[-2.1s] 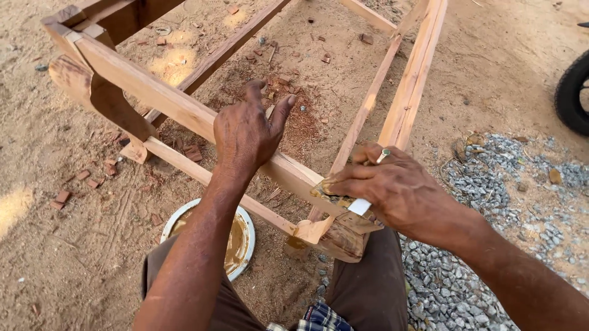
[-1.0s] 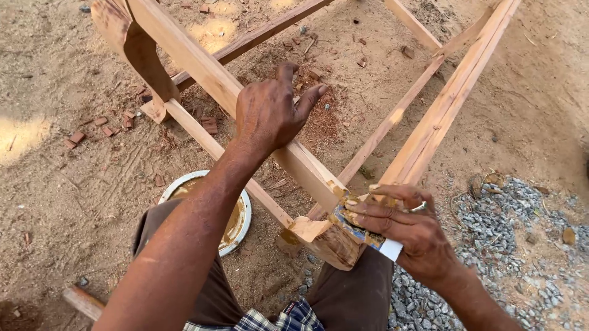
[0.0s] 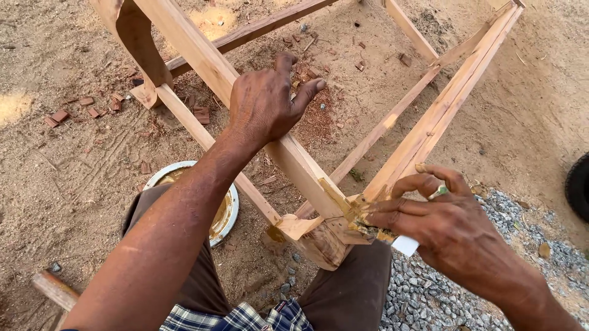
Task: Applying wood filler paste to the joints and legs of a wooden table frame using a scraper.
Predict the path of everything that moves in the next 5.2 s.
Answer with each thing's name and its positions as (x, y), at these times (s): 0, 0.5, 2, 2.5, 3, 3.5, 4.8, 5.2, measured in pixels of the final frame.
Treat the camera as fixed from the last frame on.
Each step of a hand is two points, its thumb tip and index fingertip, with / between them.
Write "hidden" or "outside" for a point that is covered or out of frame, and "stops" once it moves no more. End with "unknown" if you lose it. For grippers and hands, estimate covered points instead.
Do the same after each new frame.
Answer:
small flat scraper with a white end: (384, 235) (373, 233) (402, 222) (369, 256) (373, 245) (377, 243) (394, 196) (398, 178)
left hand: (320, 85)/(287, 64) (320, 84)/(288, 61) (323, 85)/(291, 61) (325, 86)/(292, 62) (322, 84)/(289, 61) (323, 86)/(291, 62) (328, 85)/(296, 64) (331, 86)/(301, 65)
right hand: (396, 226)/(367, 214) (397, 227)/(365, 220) (394, 236)/(386, 216) (392, 267)/(371, 238) (397, 241)/(367, 227) (418, 242)/(377, 229) (403, 210)/(397, 212) (403, 190)/(411, 200)

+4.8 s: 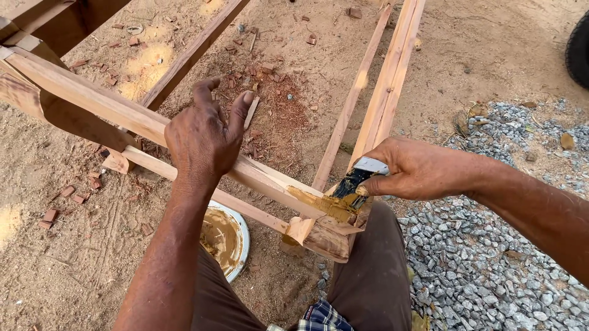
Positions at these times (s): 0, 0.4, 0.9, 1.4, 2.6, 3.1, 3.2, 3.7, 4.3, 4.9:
small flat scraper with a white end: (355, 179) (352, 161) (321, 161) (351, 173) (369, 179) (379, 154) (372, 156) (365, 146) (319, 180) (329, 185)
right hand: (367, 191)/(365, 193) (360, 172)/(373, 177) (331, 169)/(316, 166) (361, 184)/(347, 180) (377, 184)/(361, 186) (383, 168)/(374, 158) (374, 168)/(365, 157) (372, 157)/(364, 148) (323, 184)/(321, 182) (332, 184)/(312, 192)

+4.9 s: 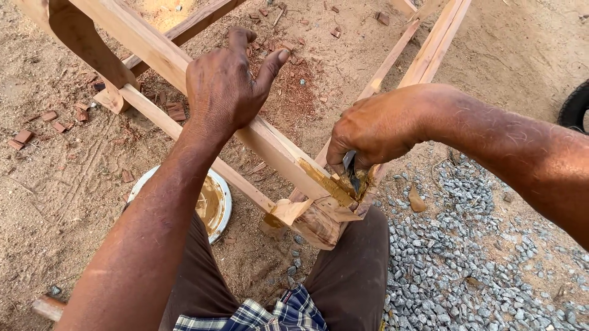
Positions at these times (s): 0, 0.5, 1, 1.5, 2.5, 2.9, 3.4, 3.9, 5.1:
small flat scraper with a white end: (352, 172) (359, 169) (361, 158) (405, 149) (437, 181) (432, 180) (423, 198) (371, 191) (347, 194)
left hand: (283, 58)/(248, 40) (282, 56)/(245, 39) (279, 54)/(242, 34) (280, 54)/(244, 36) (281, 59)/(247, 41) (277, 70)/(246, 54) (283, 100)/(256, 84) (282, 100)/(251, 85) (277, 96)/(246, 76)
right hand: (356, 172)/(331, 175) (365, 172)/(364, 171) (364, 164)/(362, 163) (406, 160)/(398, 159) (441, 197)/(434, 183) (443, 192)/(452, 184) (436, 206)/(431, 190) (399, 199)/(370, 194) (351, 173)/(344, 187)

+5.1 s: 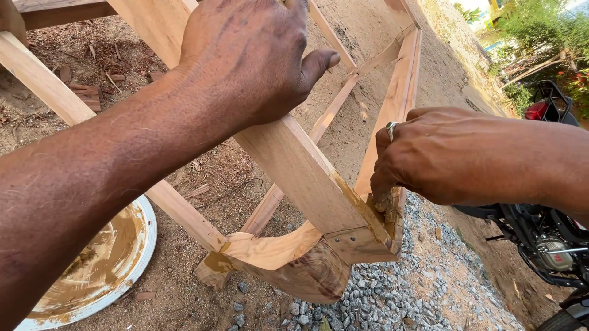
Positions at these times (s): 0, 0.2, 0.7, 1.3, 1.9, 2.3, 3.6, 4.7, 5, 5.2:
small flat scraper with a white end: (384, 204) hidden hidden hidden (385, 205) (384, 203) (472, 214) (420, 220) (470, 198) (456, 199)
left hand: (328, 59)/(285, 22) (329, 58)/(286, 24) (330, 57)/(288, 12) (329, 57)/outside (332, 57)/outside (330, 55)/outside (335, 78)/(288, 36) (350, 52)/(294, 50) (350, 55)/(291, 47) (353, 60)/(294, 47)
right hand: (398, 176)/(375, 197) (407, 171)/(383, 196) (417, 174)/(389, 189) (423, 169)/(385, 194) (399, 184)/(378, 197) (403, 175)/(380, 195) (500, 221)/(487, 210) (435, 222)/(410, 218) (475, 208)/(443, 200) (471, 209)/(433, 194)

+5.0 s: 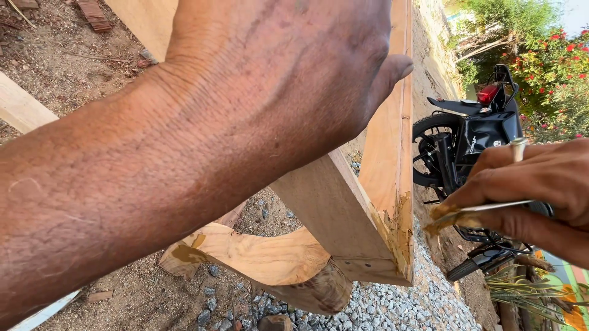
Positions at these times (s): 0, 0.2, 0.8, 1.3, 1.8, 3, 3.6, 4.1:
small flat scraper with a white end: (474, 213) (459, 213) (464, 222) (464, 234) (422, 243) (427, 266) (394, 230) (372, 243)
left hand: (400, 60)/(320, 36) (401, 65)/(322, 37) (404, 58)/(321, 39) (361, 83)/(307, 10) (344, 76)/(289, 14) (357, 72)/(303, 0) (353, 70)/(298, 1) (353, 74)/outside
right hand: (479, 225)/(445, 212) (473, 224)/(436, 206) (474, 225)/(435, 215) (463, 238)/(474, 229) (428, 259)/(437, 256) (421, 280)/(431, 274) (398, 251)/(414, 243) (364, 252)/(370, 244)

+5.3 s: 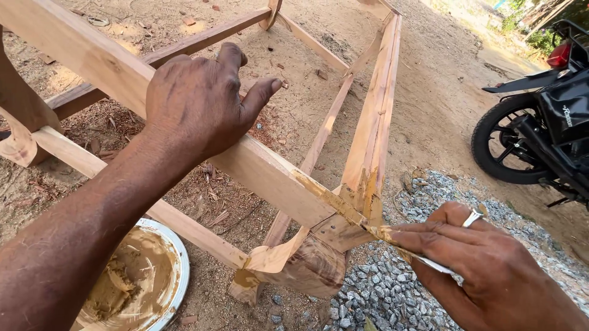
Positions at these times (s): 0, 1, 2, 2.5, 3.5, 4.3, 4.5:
small flat scraper with a white end: (416, 255) (427, 235) (356, 198) (438, 138) (420, 241) (417, 186) (416, 216)
left hand: (275, 85)/(235, 66) (267, 85)/(226, 68) (267, 83)/(221, 64) (269, 83)/(224, 58) (266, 82)/(225, 61) (269, 81)/(232, 61) (272, 81)/(234, 60)
right hand: (417, 268)/(398, 237) (423, 231)/(409, 214) (378, 195)/(390, 190) (442, 157)/(421, 153) (420, 254)/(403, 223) (421, 198)/(423, 186) (415, 230)/(416, 217)

